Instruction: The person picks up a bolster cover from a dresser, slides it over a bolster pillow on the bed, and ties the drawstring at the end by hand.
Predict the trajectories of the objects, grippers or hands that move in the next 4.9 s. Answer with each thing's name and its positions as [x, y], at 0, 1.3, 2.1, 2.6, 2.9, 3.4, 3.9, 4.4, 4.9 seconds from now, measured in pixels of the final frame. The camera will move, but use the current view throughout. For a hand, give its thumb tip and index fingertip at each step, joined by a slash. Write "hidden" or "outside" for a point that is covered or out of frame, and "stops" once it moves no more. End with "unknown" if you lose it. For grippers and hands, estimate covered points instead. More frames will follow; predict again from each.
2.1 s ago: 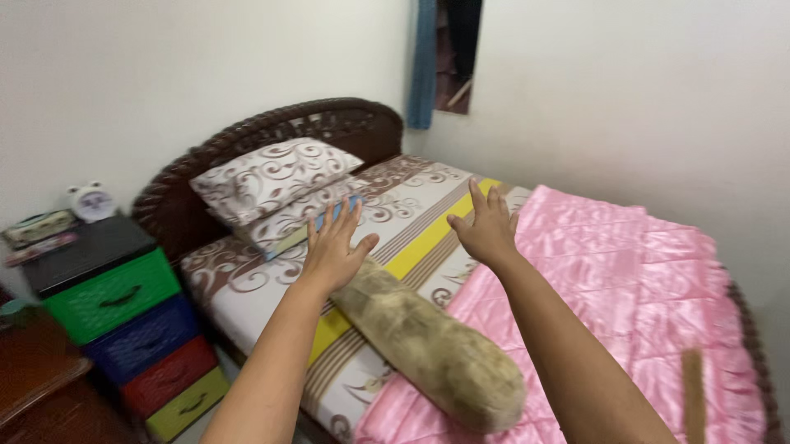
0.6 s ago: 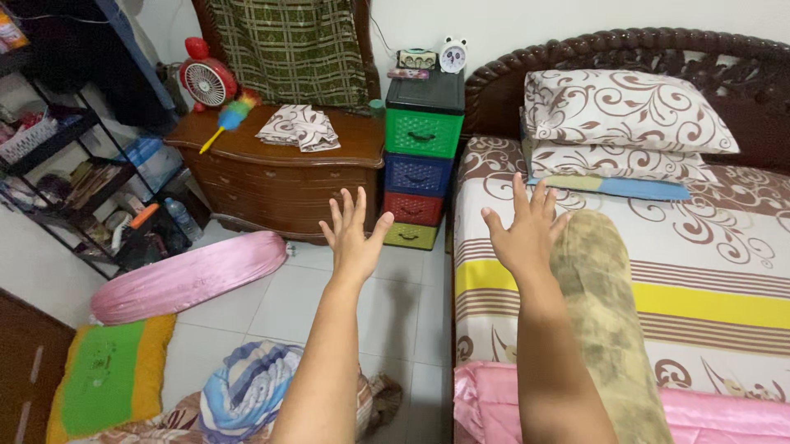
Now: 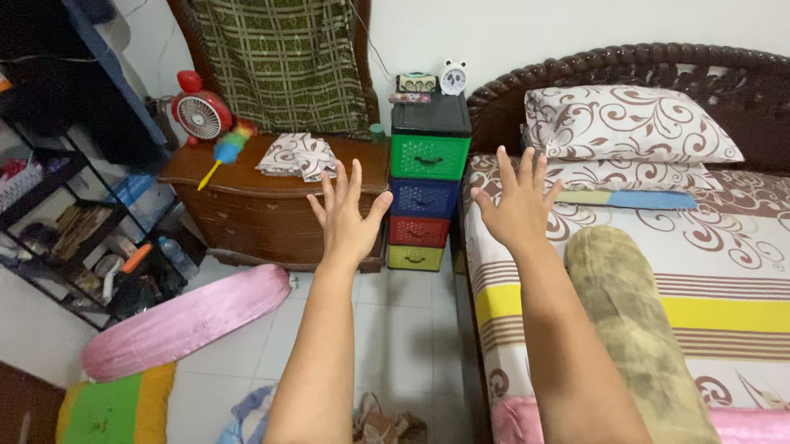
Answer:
white bolster cover with brown swirls: [309, 157] [309, 157] [309, 157] [309, 157] [309, 157] [309, 157] [309, 157] [302, 163] [315, 128]
left hand: [391, 197]/[355, 161] [373, 100]/[347, 65] [351, 86]/[328, 62] [306, 75]/[285, 53] [275, 88]/[253, 73] [258, 125]/[240, 121] [267, 138]/[254, 136] [281, 143]/[270, 139] [312, 116]/[299, 100]
right hand: [474, 193]/[501, 149] [417, 96]/[425, 56] [385, 83]/[386, 52] [345, 70]/[351, 41] [319, 85]/[328, 61] [312, 137]/[321, 120] [306, 164]/[313, 145] [308, 171]/[314, 164] [310, 103]/[309, 104]

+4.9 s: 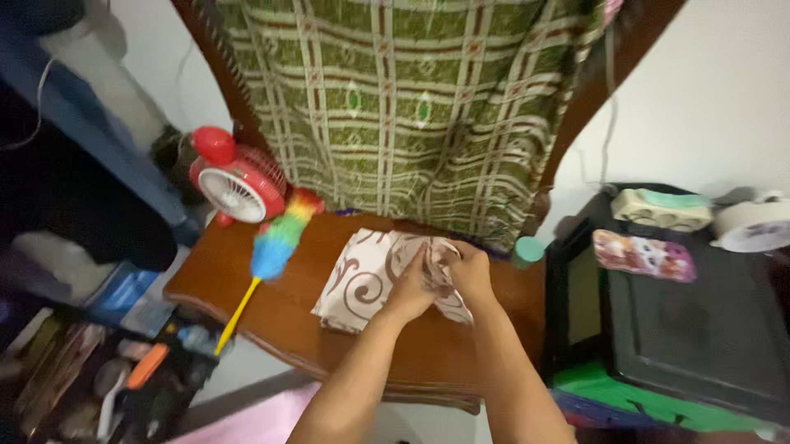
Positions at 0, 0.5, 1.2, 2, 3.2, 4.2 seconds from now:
white bolster cover with brown swirls: [439, 269] [532, 271] [789, 430] outside outside hidden
left hand: [452, 290]/[424, 240] [485, 234]/[498, 217] outside unknown
right hand: [446, 250]/[441, 246] [636, 205]/[630, 200] outside unknown

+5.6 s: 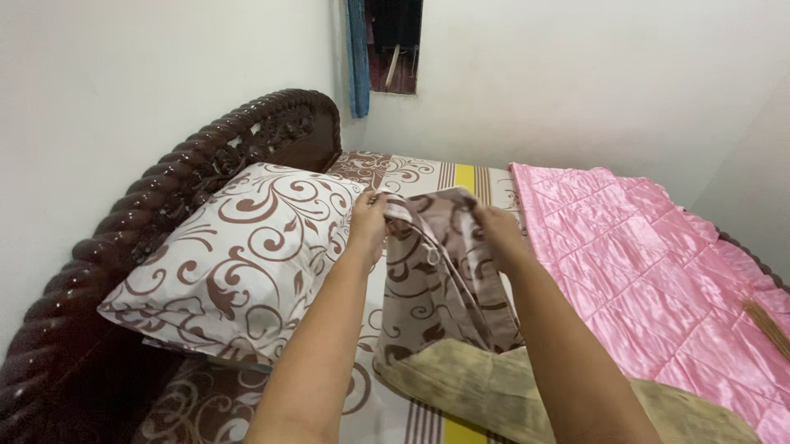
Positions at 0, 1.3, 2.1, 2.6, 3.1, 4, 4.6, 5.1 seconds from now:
white bolster cover with brown swirls: [442, 271] [390, 299] [385, 310] [383, 293] [403, 312] [392, 328] [397, 344] [402, 339]
olive-beige bolster pillow: [543, 397] [543, 397] [543, 397] [543, 397] [552, 414] [524, 421] [580, 422] [551, 414]
left hand: [383, 196]/[387, 194] [337, 320]/[338, 320] [343, 356]/[342, 365] [352, 324]/[330, 301] [369, 397]/[352, 379] [375, 407]/[364, 394] [423, 386]/[393, 367] [370, 429]/[351, 436]
right hand: [479, 210]/[473, 222] [382, 328]/[380, 318] [382, 350]/[384, 355] [389, 292]/[396, 267] [435, 341]/[462, 320] [431, 375]/[436, 349] [483, 363]/[493, 355] [498, 350]/[497, 346]

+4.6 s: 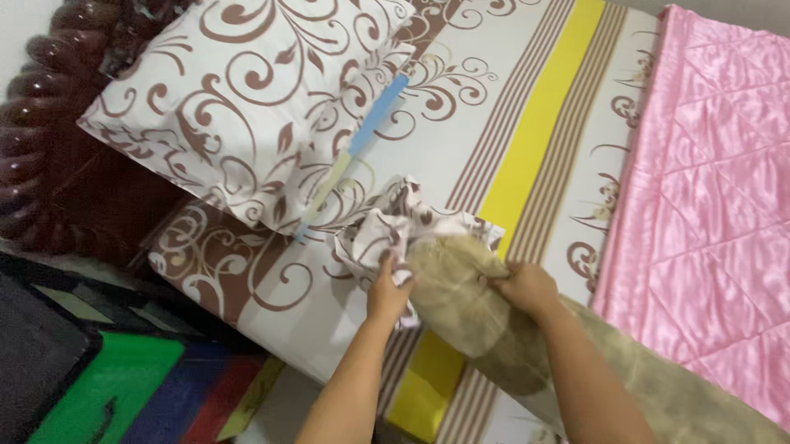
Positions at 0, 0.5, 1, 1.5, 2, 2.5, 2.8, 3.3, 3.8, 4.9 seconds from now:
white bolster cover with brown swirls: [401, 234] [409, 230] [429, 227] [431, 236] [434, 234] [439, 229] [437, 228] stops
olive-beige bolster pillow: [574, 358] [558, 349] [536, 355] [512, 360] [506, 359] [491, 349] [488, 351] [485, 361] [488, 356] [490, 342]
left hand: [414, 285]/[391, 256] [350, 305]/[330, 305] [357, 310]/[354, 315] [368, 347]/[352, 325] [363, 338]/[360, 310] [342, 318]/[337, 284] [339, 318]/[345, 303] [353, 289]/[364, 271] [398, 277]/[405, 269] [352, 313]/[353, 312]
right hand: [487, 285]/[505, 279] [509, 282]/[511, 274] [490, 299]/[490, 291] [445, 327]/[461, 287] [458, 302]/[462, 295] [423, 303]/[423, 291] [427, 307]/[426, 298] [428, 336]/[417, 314] [429, 314]/[421, 292] [419, 348]/[412, 278]

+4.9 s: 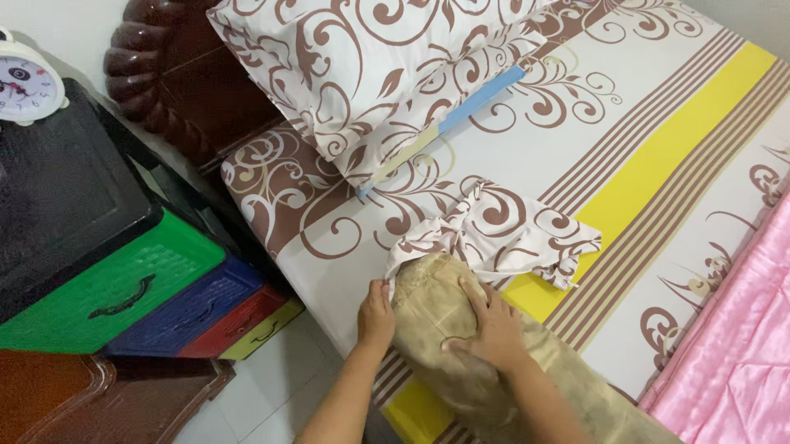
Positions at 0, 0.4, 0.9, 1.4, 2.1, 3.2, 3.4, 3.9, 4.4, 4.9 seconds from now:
white bolster cover with brown swirls: [494, 234] [481, 241] [473, 239] [475, 233] [473, 222] [475, 229] [469, 234] stops
olive-beige bolster pillow: [518, 370] [527, 372] [530, 369] [523, 364] [494, 343] [504, 366] [514, 373] [519, 363] [536, 361] [539, 363]
left hand: [386, 287]/[387, 287] [422, 322]/[421, 320] [401, 347]/[382, 332] [394, 333]/[387, 316] [393, 298]/[381, 283] [414, 267]/[415, 262] [443, 284]/[442, 287] [421, 306]/[407, 286] [411, 304]/[408, 303] [432, 336]/[421, 323]
right hand: [441, 345]/[459, 273] [449, 318]/[475, 267] [458, 310]/[496, 262] [470, 288]/[484, 291] [430, 276]/[445, 257] [417, 322]/[416, 287] [425, 318]/[425, 291] [447, 288]/[465, 265] [441, 326]/[459, 278] [453, 312]/[472, 273]

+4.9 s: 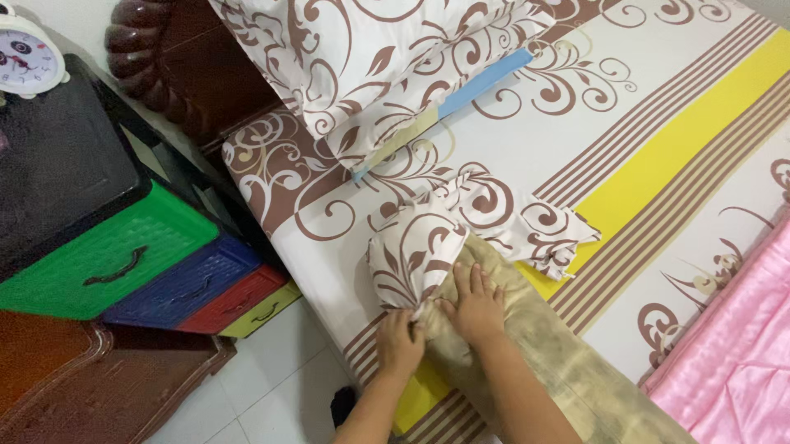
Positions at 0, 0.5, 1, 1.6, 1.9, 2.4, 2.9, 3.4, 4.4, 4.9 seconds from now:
white bolster cover with brown swirls: [459, 222] [451, 227] [456, 215] [459, 214] [457, 212] [451, 212] [446, 229] [441, 237] [471, 227] [474, 230]
olive-beige bolster pillow: [525, 358] [517, 371] [528, 368] [495, 363] [462, 358] [466, 358] [478, 374] [486, 380] [565, 358] [569, 356]
left hand: [419, 326]/[409, 313] [396, 331]/[385, 315] [421, 306]/[411, 293] [421, 280]/[407, 259] [407, 267]/[395, 248] [393, 249]/[392, 233] [414, 289]/[416, 280] [450, 308]/[452, 294] [436, 280]/[430, 279] [450, 286]/[447, 287]
right hand: [441, 303]/[462, 265] [518, 321]/[548, 316] [553, 316]/[562, 323] [484, 305]/[501, 309] [428, 299]/[448, 286] [397, 312]/[413, 267] [413, 318]/[421, 287] [432, 294]/[443, 279] [459, 319]/[496, 278] [481, 297]/[501, 275]

